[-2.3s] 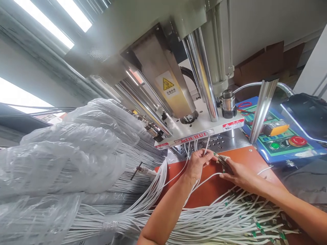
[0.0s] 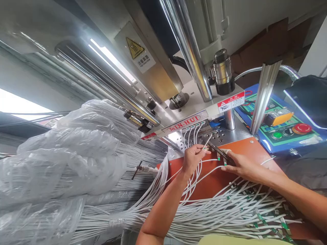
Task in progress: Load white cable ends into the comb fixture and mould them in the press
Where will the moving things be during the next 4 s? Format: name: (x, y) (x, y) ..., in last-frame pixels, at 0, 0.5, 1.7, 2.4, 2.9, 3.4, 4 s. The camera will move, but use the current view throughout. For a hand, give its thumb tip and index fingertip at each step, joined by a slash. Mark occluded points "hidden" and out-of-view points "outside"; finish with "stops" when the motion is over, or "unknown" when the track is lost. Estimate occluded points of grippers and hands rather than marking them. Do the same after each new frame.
small bunch of white cables with green tips: (197, 173) (197, 177) (199, 179) (198, 183) (198, 177) (197, 177) (196, 179)
left hand: (206, 150)/(207, 149) (211, 155)/(214, 158) (213, 157)/(215, 157) (212, 157)/(214, 156) (232, 141)/(233, 142) (208, 153)/(209, 153) (204, 153)/(208, 154)
right hand: (223, 167)/(219, 156) (224, 167)/(219, 155) (222, 165)/(226, 163) (221, 168)/(225, 163) (222, 168)/(221, 159) (223, 168)/(219, 155) (222, 168)/(222, 159)

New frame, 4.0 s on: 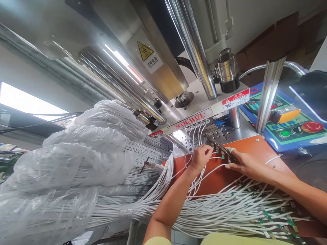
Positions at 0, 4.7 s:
metal comb fixture: (225, 152) (229, 157)
left hand: (209, 150)/(212, 152) (213, 153)/(214, 144)
right hand: (227, 164)/(226, 156) (251, 141)/(253, 142)

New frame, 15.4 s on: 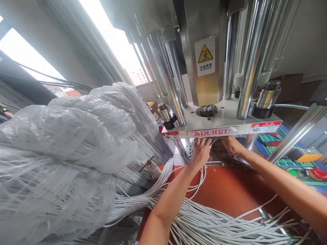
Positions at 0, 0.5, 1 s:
small bunch of white cables with green tips: (204, 170) (203, 172) (204, 162)
left hand: (210, 147)/(212, 140) (212, 145)/(215, 143) (201, 146)/(205, 141)

